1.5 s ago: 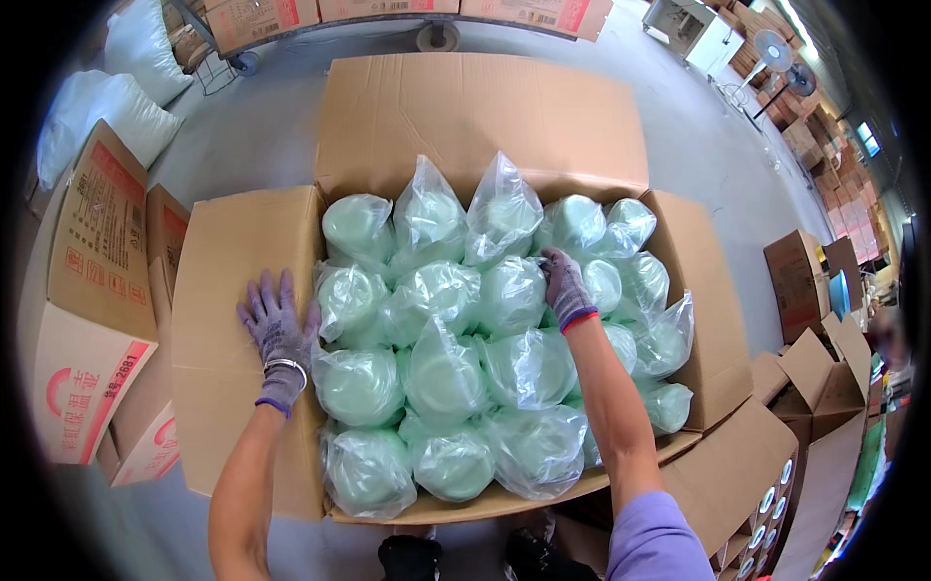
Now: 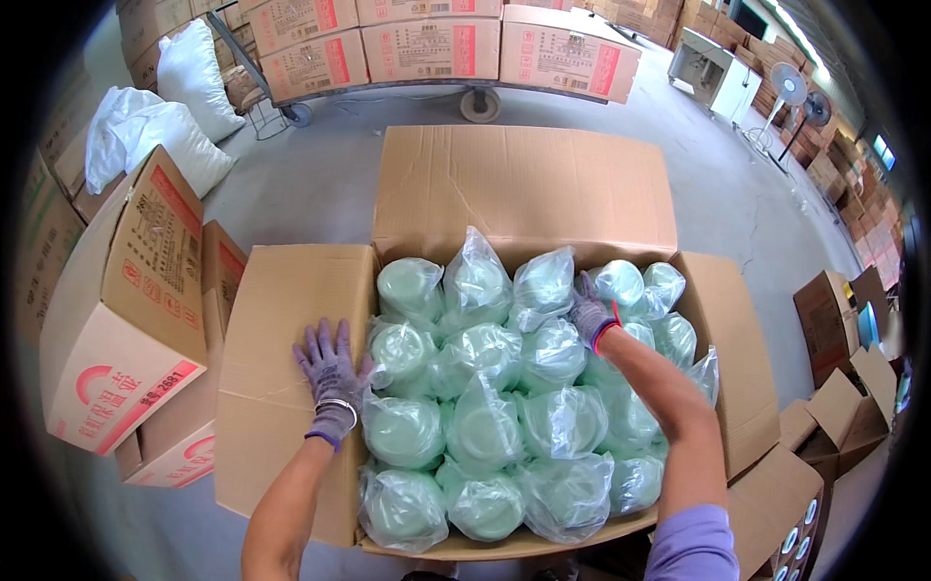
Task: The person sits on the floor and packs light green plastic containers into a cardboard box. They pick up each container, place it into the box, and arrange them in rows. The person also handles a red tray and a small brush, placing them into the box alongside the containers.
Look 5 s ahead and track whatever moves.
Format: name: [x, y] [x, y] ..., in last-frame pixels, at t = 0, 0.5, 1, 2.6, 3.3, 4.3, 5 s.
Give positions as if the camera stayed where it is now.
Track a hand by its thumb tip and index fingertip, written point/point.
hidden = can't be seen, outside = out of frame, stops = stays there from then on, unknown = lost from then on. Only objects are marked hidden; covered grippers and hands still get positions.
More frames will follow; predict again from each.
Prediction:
bagged light green container: [617, 285] [610, 278] [593, 281] stops
right hand: [558, 314]/[549, 297] [571, 317]/[572, 314] [503, 326]/[502, 320] [453, 318]/[451, 314] [452, 395]/[456, 392] [408, 319]/[410, 325] [705, 393]/[723, 377]

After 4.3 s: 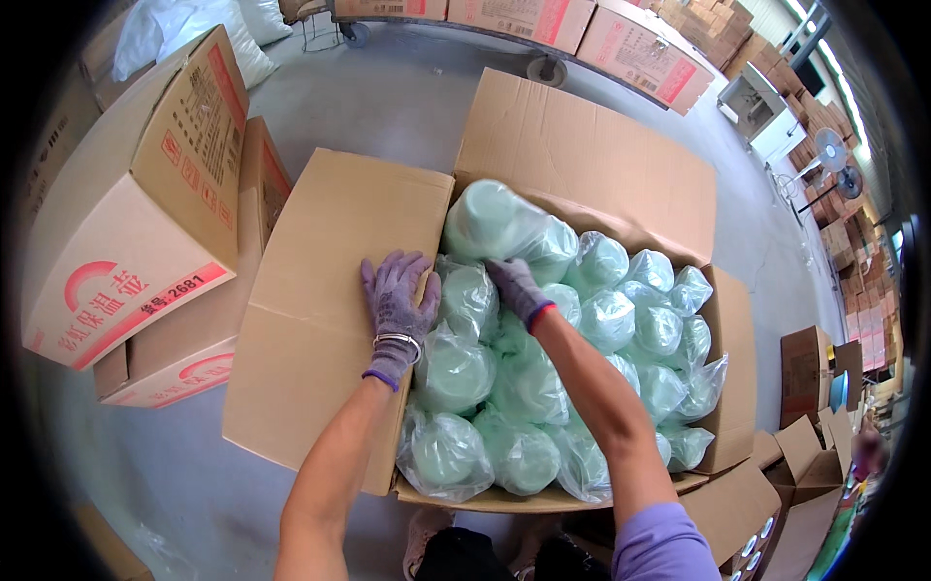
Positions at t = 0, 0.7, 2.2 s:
left hand: [430, 276]/[425, 260] [251, 363]/[220, 334] [511, 365]/[497, 326]
right hand: [482, 258]/[478, 265] [718, 402]/[733, 394] [744, 373]/[749, 358]

